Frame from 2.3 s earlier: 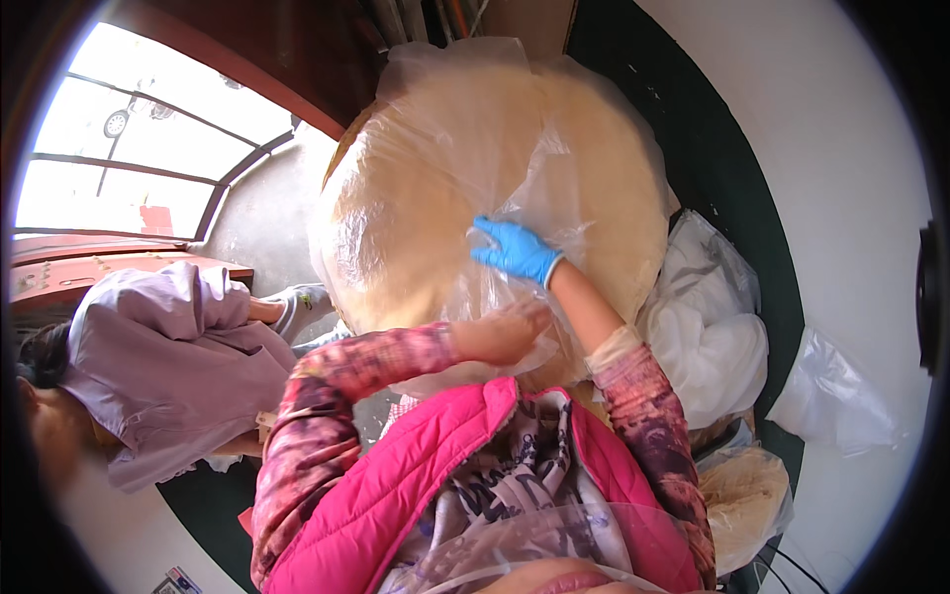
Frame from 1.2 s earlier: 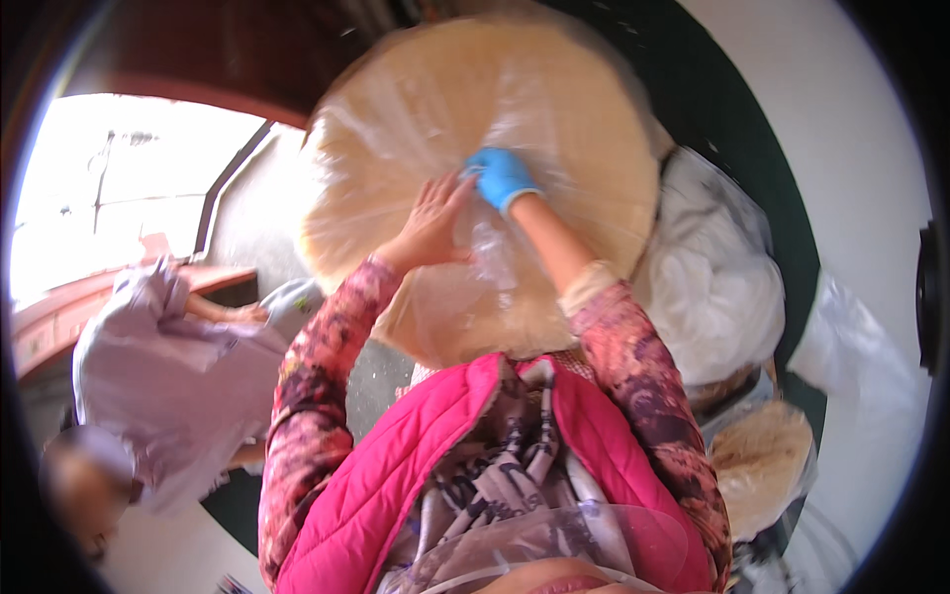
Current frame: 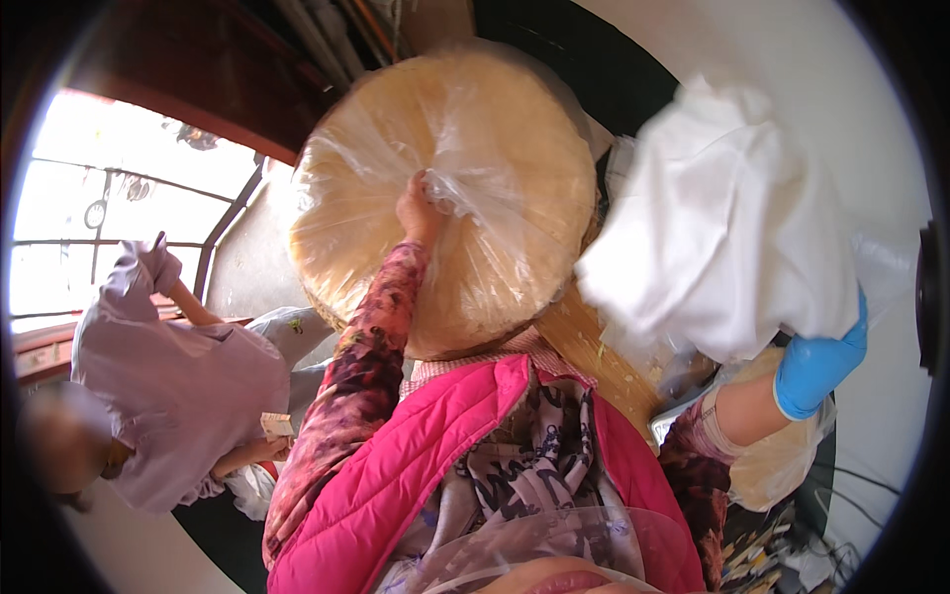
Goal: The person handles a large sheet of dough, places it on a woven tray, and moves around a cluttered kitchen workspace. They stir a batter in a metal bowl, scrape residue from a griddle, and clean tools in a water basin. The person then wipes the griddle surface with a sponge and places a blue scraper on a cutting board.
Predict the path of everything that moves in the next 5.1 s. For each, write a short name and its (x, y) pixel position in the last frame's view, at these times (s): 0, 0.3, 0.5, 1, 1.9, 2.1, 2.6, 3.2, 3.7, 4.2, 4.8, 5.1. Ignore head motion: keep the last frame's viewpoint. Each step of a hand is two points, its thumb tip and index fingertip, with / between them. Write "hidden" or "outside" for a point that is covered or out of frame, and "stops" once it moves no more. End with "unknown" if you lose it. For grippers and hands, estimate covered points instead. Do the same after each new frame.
clear plastic wrap sheet: (442, 190) (345, 210) (337, 210) (451, 217) stops
white cloth: (720, 230) (475, 171) (471, 155) (470, 156) (417, 239) (417, 239) (417, 239) (417, 239) (417, 239) (417, 239) hidden hidden
tan banknote: (276, 425) (276, 425) (276, 425) (276, 425) (338, 428) (345, 469) (308, 516) outside outside outside outside outside
left hand: (449, 199)/(424, 174) (447, 203)/(427, 182) (450, 210)/(436, 186) (458, 199)/(439, 170) (338, 469)/(348, 456) (344, 490)/(352, 488) (314, 553)/(305, 542) outside outside outside outside outside
right hand: (796, 287)/(817, 254) (493, 175)/(479, 139) (441, 178)/(430, 162) (461, 206)/(451, 176) (496, 403)/(483, 403) (447, 408)/(439, 405) (340, 498)/(339, 493) (345, 573)/(347, 570) outside outside outside outside

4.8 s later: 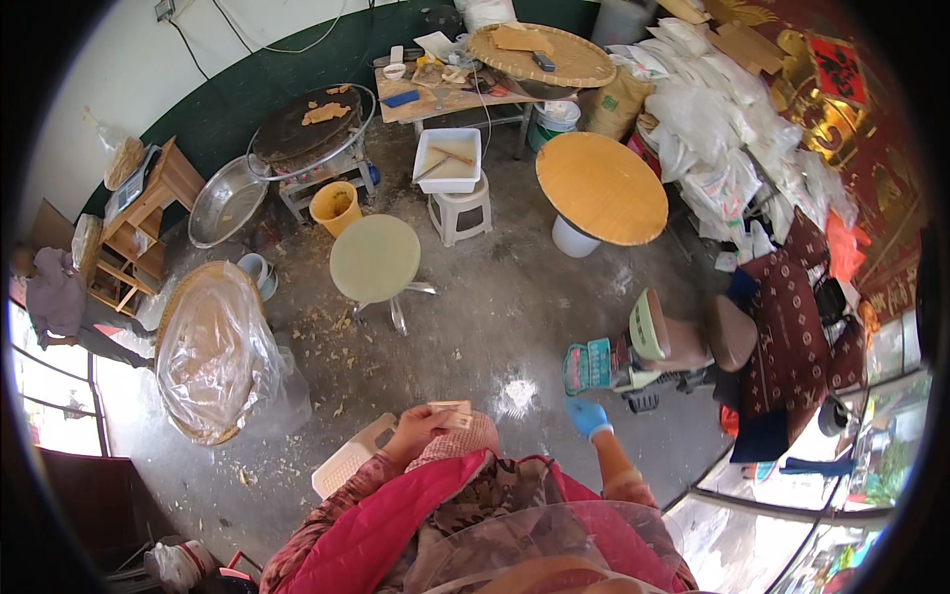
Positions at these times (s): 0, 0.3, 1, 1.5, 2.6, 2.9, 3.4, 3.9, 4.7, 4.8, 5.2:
tan banknote: (450, 414) (464, 288) (440, 141) (407, 132) (442, 18) (493, 19) (498, 49) (522, 61) stops
translucent plastic money bag: hidden hidden (462, 54) (462, 54) (457, 14) (497, 41) (505, 63) (509, 68) (505, 72) stops
left hand: (443, 411)/(452, 410) (467, 298)/(463, 293) (443, 144)/(443, 145) (411, 129)/(412, 134) (441, 24)/(440, 24) (487, 26)/(491, 29) (491, 53)/(488, 52) (514, 67)/(517, 65) (502, 68)/(501, 65) stops
right hand: (567, 408)/(570, 407) (543, 301)/(540, 301) (520, 151)/(516, 154) (475, 46)/(473, 45) outside (504, 20)/(501, 21) (532, 38)/(528, 41) (529, 35)/(524, 37) (528, 42)/(524, 43) stops

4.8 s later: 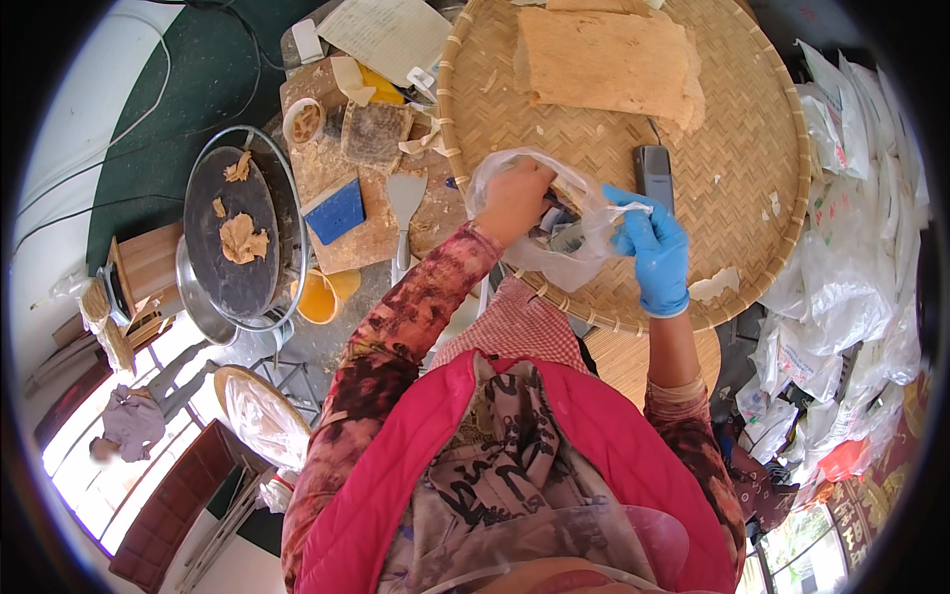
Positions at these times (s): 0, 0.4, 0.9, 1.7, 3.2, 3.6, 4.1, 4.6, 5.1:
tan banknote: (566, 190) (579, 191) (574, 232) (574, 232) (574, 232) (574, 232) (574, 232) hidden hidden
translucent plastic money bag: (546, 218) (554, 216) (557, 213) (551, 214) (552, 217) (552, 216) (561, 208) (541, 245) (541, 245)
purple and white banknotes: hidden hidden (544, 185) (545, 184) (555, 183) (553, 195) (451, 172) (330, 393) (304, 485)
left hand: (547, 201)/(550, 180) (558, 199)/(554, 186) (531, 174)/(527, 175) (535, 180)/(528, 183) (544, 185)/(544, 180) (544, 195)/(526, 194) (434, 188)/(454, 176) (328, 404)/(332, 404) (305, 493)/(303, 489)
right hand: (631, 212)/(617, 198) (639, 201)/(625, 188) (652, 195)/(635, 191) (638, 193)/(622, 185) (633, 198)/(620, 184) (632, 200)/(619, 188) (641, 204)/(632, 188) (620, 279)/(677, 242) (352, 382)/(322, 369)

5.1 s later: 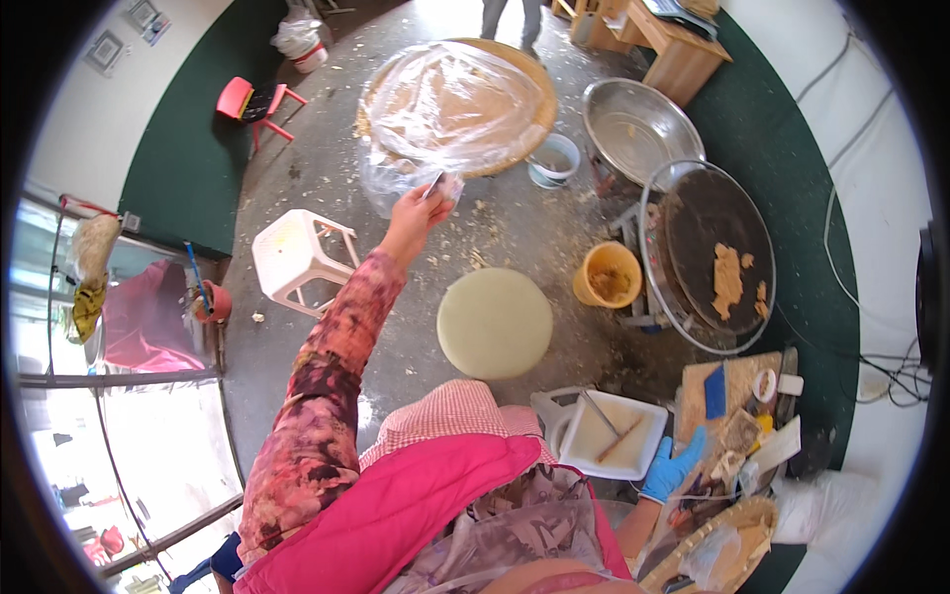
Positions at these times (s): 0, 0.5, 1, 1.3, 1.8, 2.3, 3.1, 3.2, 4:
purple and white banknotes: (444, 189) (464, 74) (473, 3) outside outside outside hidden hidden hidden
empty steel basin: (641, 134) (641, 134) (641, 134) (641, 134) (641, 134) (641, 134) (639, 129) (637, 130) (610, 85)
left hand: (439, 192)/(441, 187) (443, 71)/(451, 69) outside outside outside (471, 17)/(473, 22) (574, 131)/(558, 133) (576, 132)/(560, 134) (564, 99)/(560, 100)
right hand: (671, 439)/(701, 427) (603, 434)/(623, 426) (471, 281)/(491, 276) (481, 317)/(496, 320) (551, 254)/(555, 256) (544, 234)/(548, 240) (614, 200)/(605, 202) (616, 200)/(606, 203) (608, 161)/(605, 164)

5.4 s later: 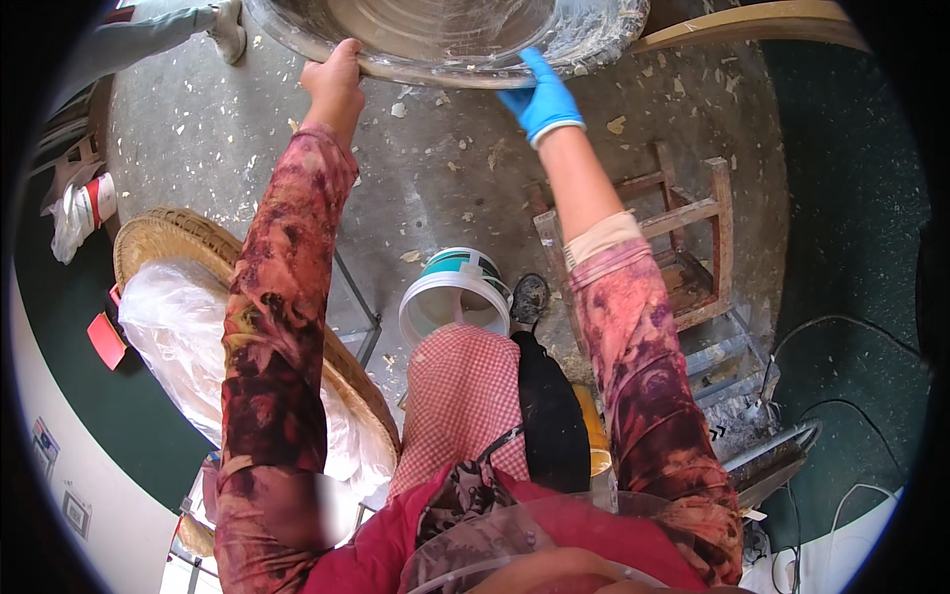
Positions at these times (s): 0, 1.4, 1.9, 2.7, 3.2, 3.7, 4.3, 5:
empty steel basin: (445, 18) outside outside outside stops
left hand: (360, 39)/(342, 42) (380, 378)/(369, 340) (385, 411)/(375, 381) (407, 479)/(407, 456) (355, 437)/(357, 414) (378, 427)/(386, 406) (472, 484)/(475, 474) (420, 537)/(420, 531)
right hand: (521, 50)/(514, 52) outside outside (522, 490)/(514, 478) (503, 517)/(498, 509) (446, 534)/(442, 519) (352, 532)/(349, 529) (476, 555)/(478, 558)

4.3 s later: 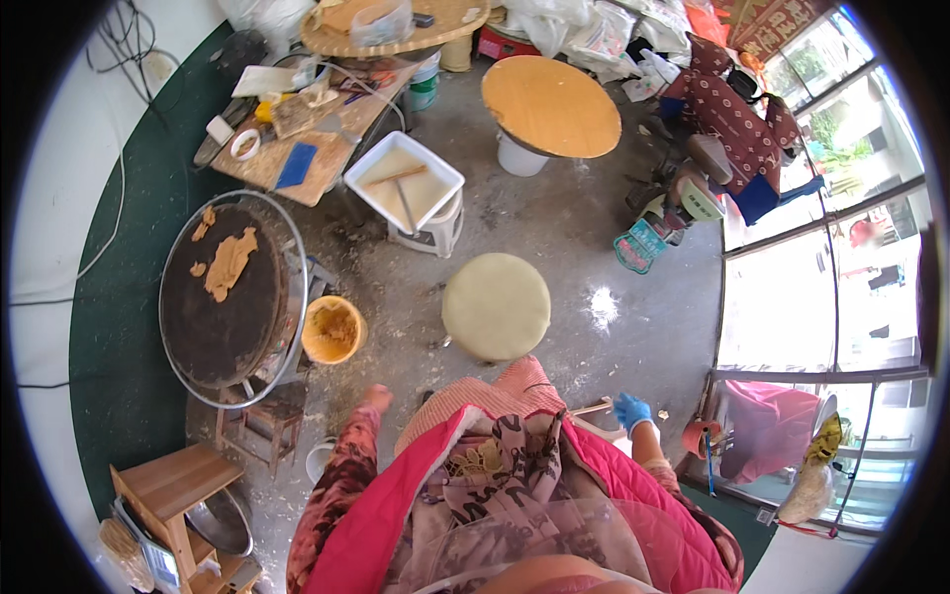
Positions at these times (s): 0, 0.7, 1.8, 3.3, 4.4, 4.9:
round yellow reed lid: (551, 105) (551, 105) (548, 26) (431, 9) stops
steel basin of batter: (527, 144) (527, 144) (527, 144) (537, 135) (531, 159) (527, 223)
left hand: (391, 395)/(388, 395) (519, 361)/(513, 363) (525, 266)/(517, 271) (493, 159)/(496, 160) (533, 229)/(534, 223) (579, 322)/(571, 311)
right hand: (619, 393)/(614, 401) (592, 180)/(589, 178) (621, 60)/(611, 59) (570, 88)/(565, 86) (527, 80)/(537, 91) (475, 125)/(485, 122)

